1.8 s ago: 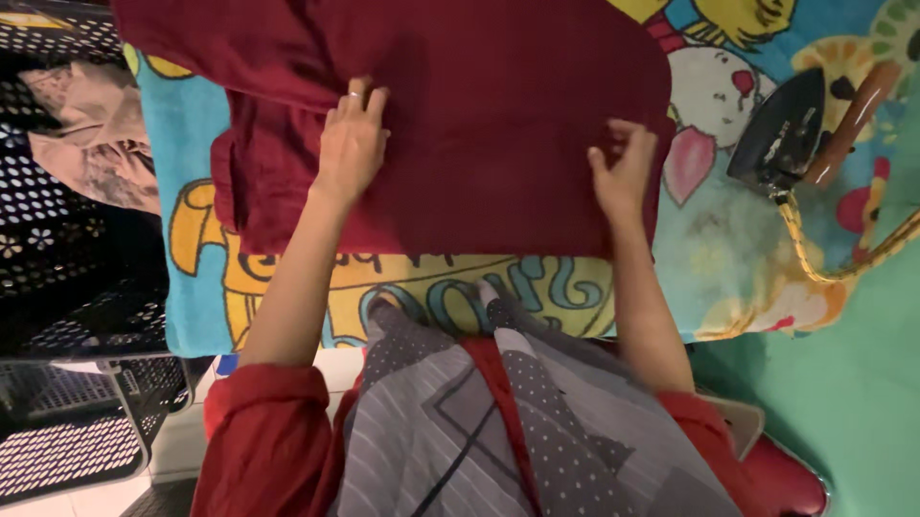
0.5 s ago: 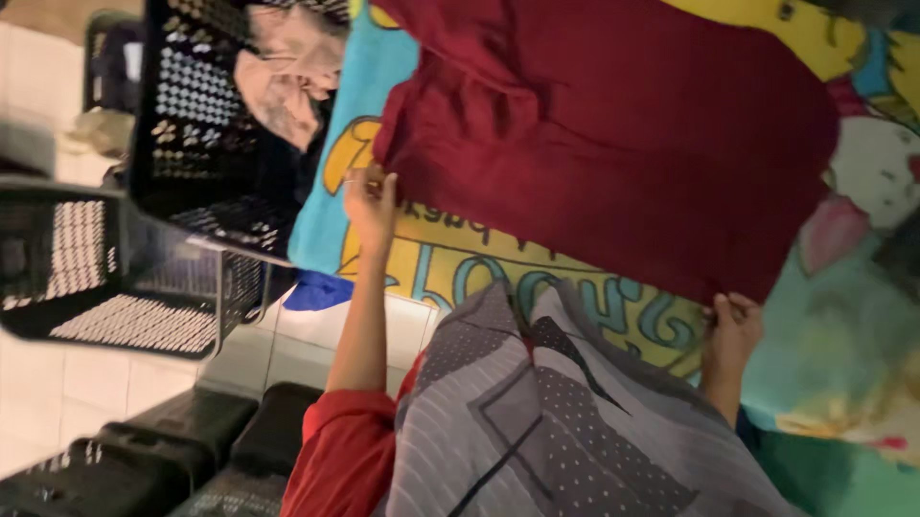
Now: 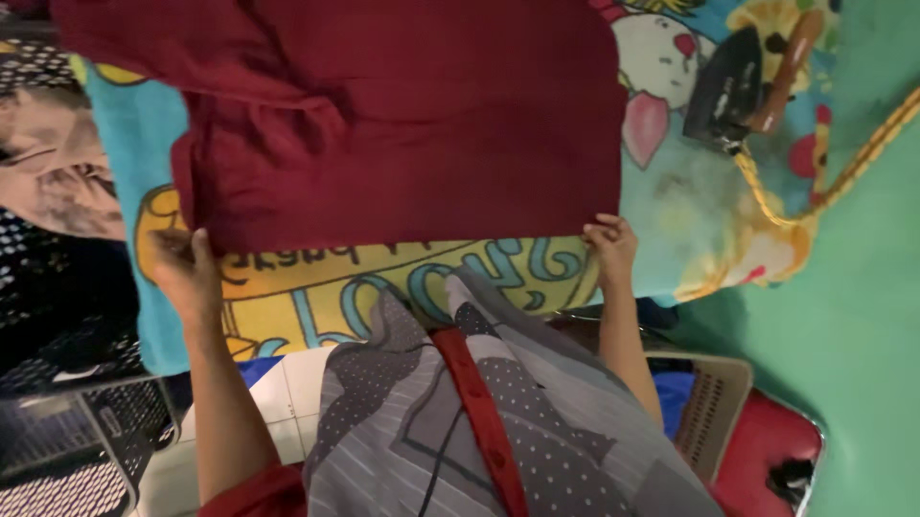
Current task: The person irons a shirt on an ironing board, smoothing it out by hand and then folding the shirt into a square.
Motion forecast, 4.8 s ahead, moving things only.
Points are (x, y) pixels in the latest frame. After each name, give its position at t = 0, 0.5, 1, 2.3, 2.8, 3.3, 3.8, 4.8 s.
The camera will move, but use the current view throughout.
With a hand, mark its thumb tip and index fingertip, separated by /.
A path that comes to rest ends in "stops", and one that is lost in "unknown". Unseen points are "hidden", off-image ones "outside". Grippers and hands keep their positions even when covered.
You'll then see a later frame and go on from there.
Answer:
maroon long-sleeved shirt: (402, 115) (406, 113) (407, 109) (418, 108) (433, 103) (464, 122) (467, 94) (444, 92)
black iron with wooden handle: (737, 89) (737, 89) (737, 89) (737, 89) (737, 89) (737, 89) (737, 89) (495, 197)
left hand: (204, 231)/(190, 239) (221, 227)/(194, 229) (212, 235)/(177, 229) (199, 227)/(188, 229) (319, 209)/(296, 187) (362, 215)/(343, 196) (581, 266)/(602, 225) (387, 104)/(390, 95)
right hand: (588, 228)/(598, 218) (583, 232)/(595, 221) (583, 238)/(591, 232) (592, 237)/(595, 231) (588, 252)/(601, 243) (612, 248)/(615, 243) (716, 159)/(741, 146) (496, 179)/(502, 179)

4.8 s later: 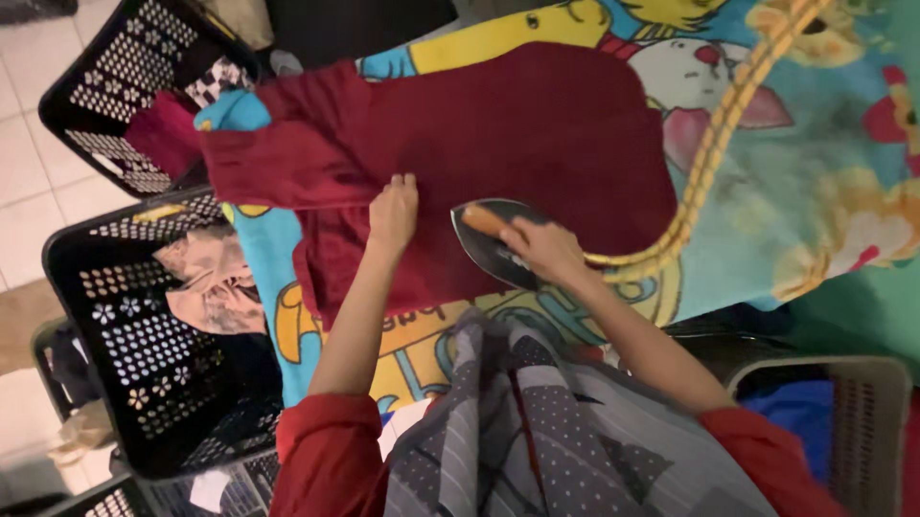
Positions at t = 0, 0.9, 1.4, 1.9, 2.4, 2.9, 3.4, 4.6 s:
maroon long-sleeved shirt: (453, 165) (440, 174) (443, 175) (405, 201) (364, 214) (347, 223) (344, 227) (401, 205)
black iron with wooden handle: (500, 240) (549, 244) (751, 218) (743, 146) stops
left hand: (407, 189)/(407, 181) (367, 226)/(366, 224) (337, 277)/(335, 276) (293, 356)/(272, 363) (303, 359)/(285, 368) (296, 368)/(280, 376) (301, 330)/(287, 328) (284, 336)/(275, 341)
right hand: (504, 224)/(513, 222) (578, 232)/(580, 244) (795, 198)/(784, 220) (690, 128)/(713, 124) (196, 253)/(187, 245) (198, 229)/(185, 224) (197, 74)/(169, 71) (574, 215)/(597, 181)

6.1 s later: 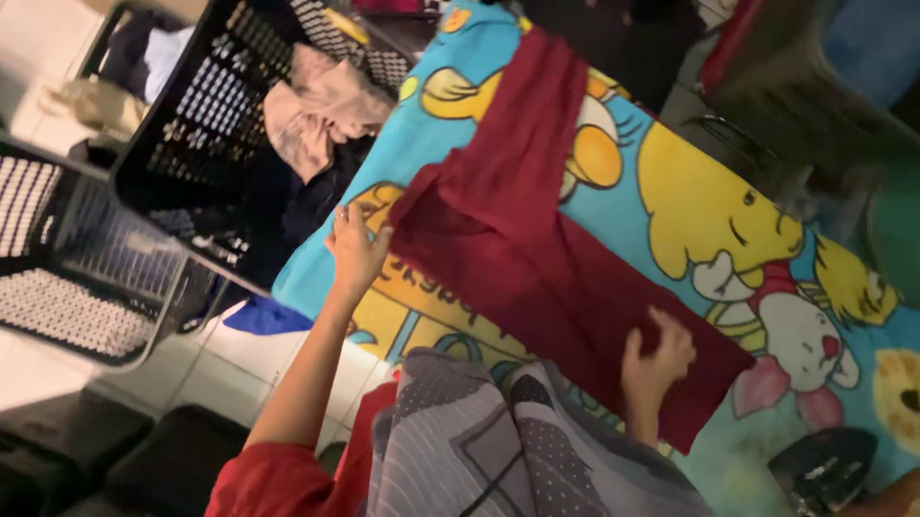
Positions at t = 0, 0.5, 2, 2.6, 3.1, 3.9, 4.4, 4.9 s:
maroon long-sleeved shirt: (546, 273) (540, 257) (558, 270) (547, 268) (547, 259) (533, 261) (565, 290) (565, 281)
left hand: (391, 234)/(375, 209) (412, 267)/(394, 249) (456, 131)/(468, 124) (468, 133)/(479, 129) (465, 146)/(471, 130) (448, 124)/(451, 127) (538, 260)/(540, 238) (524, 278)/(532, 280)
right hand: (633, 333)/(648, 312) (545, 181)/(551, 159) (732, 370)/(724, 370) (709, 377)/(733, 382) (781, 441)/(760, 422) (509, 457)/(492, 449) (613, 377)/(631, 375) (624, 387)/(628, 384)

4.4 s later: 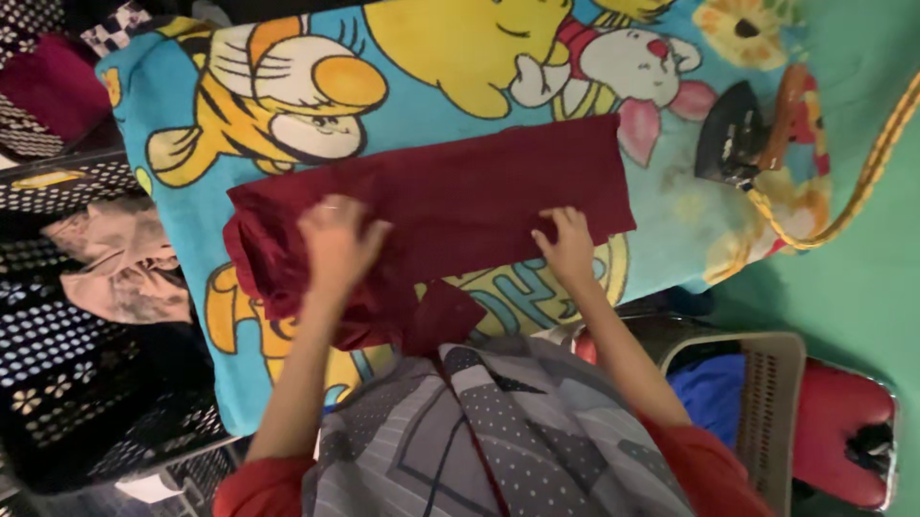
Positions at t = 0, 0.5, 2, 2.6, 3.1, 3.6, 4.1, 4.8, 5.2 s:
maroon long-sleeved shirt: (431, 215) (424, 208) (409, 214) (403, 213) (401, 211) (409, 219) (397, 223) (397, 223) (393, 209)
black iron with wooden handle: (743, 135) (743, 135) (743, 135) (743, 135) (743, 135) (743, 135) (743, 135) (570, 166) (498, 206)
left hand: (378, 225)/(359, 210) (390, 245)/(396, 240) (508, 267)/(515, 223) (525, 266)/(524, 215) (527, 267)/(525, 217) (528, 269)/(532, 222) (533, 274)/(540, 229) (513, 275)/(517, 250) (434, 258)/(423, 239)
right hand: (536, 233)/(546, 216) (555, 227)/(553, 223) (564, 197)/(582, 186) (583, 97)/(594, 99) (590, 114)/(606, 118) (600, 101)/(608, 99) (711, 142)/(746, 126) (594, 155)/(598, 146) (488, 217)/(487, 172)

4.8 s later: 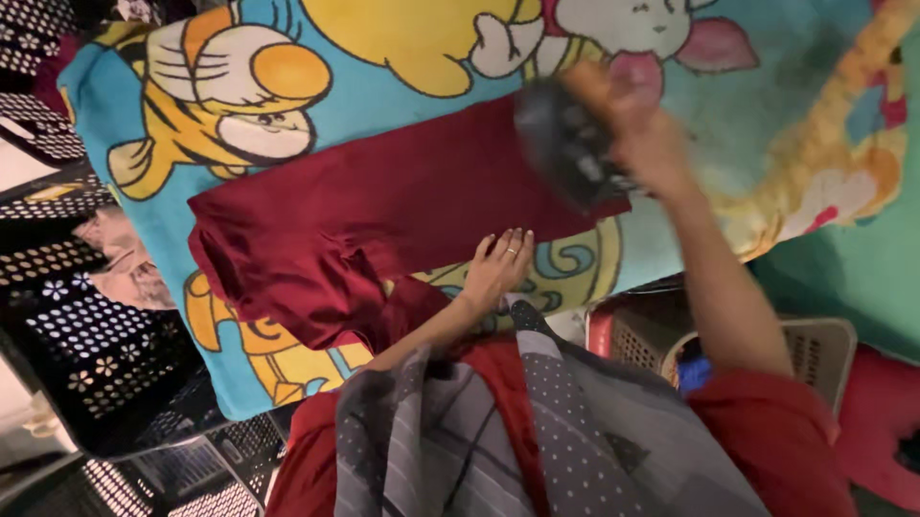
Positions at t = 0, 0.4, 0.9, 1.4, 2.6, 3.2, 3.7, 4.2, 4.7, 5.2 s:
maroon long-sleeved shirt: (402, 208) (407, 191) (401, 183) (416, 187) (441, 178) (428, 186) (426, 170) (433, 198) (433, 208) (419, 206)
black iron with wooden handle: (572, 141) (483, 190) (443, 203) (474, 180) (699, 48) (793, 16) stops
left hand: (526, 258)/(528, 232) (438, 243)/(426, 224) (338, 248)/(327, 228) (340, 236)/(331, 228) (344, 260)/(335, 250) (429, 230)/(423, 214) (457, 242)/(454, 233) (556, 199)/(557, 162) (385, 259)/(380, 248) (280, 315)/(268, 317)
right hand: (610, 123)/(617, 111) (482, 202)/(482, 152) (445, 219)/(464, 201) (483, 160)/(501, 160) (761, 13)/(757, 45) (701, 17)/outside (617, 20)/(626, 23) (578, 185)/(583, 178) (432, 300)/(436, 283) (421, 316)/(415, 283)

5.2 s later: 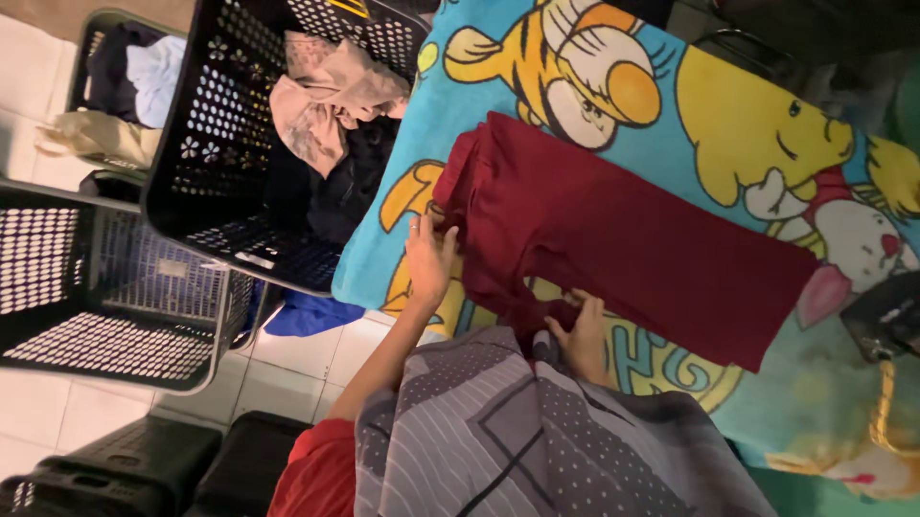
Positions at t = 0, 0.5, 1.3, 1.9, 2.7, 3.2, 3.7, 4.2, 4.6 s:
maroon long-sleeved shirt: (611, 237) (621, 244) (675, 255) (663, 261) (648, 249) (653, 244) (645, 241) (643, 237) (639, 233)
left hand: (454, 228)/(440, 221) (450, 223)/(437, 224) (566, 140)/(538, 145) (564, 154)/(553, 146) (568, 141)/(550, 140) (582, 140)/(572, 132) (568, 172)/(570, 155) (543, 145)/(540, 128) (619, 242)/(643, 204)
right hand: (548, 318)/(574, 292) (556, 322)/(575, 321) (874, 384)/(871, 394) (827, 287)/(851, 292) (595, 270)/(595, 278) (586, 276)/(579, 278) (648, 233)/(667, 211) (615, 230)/(650, 193) (677, 321)/(690, 316)

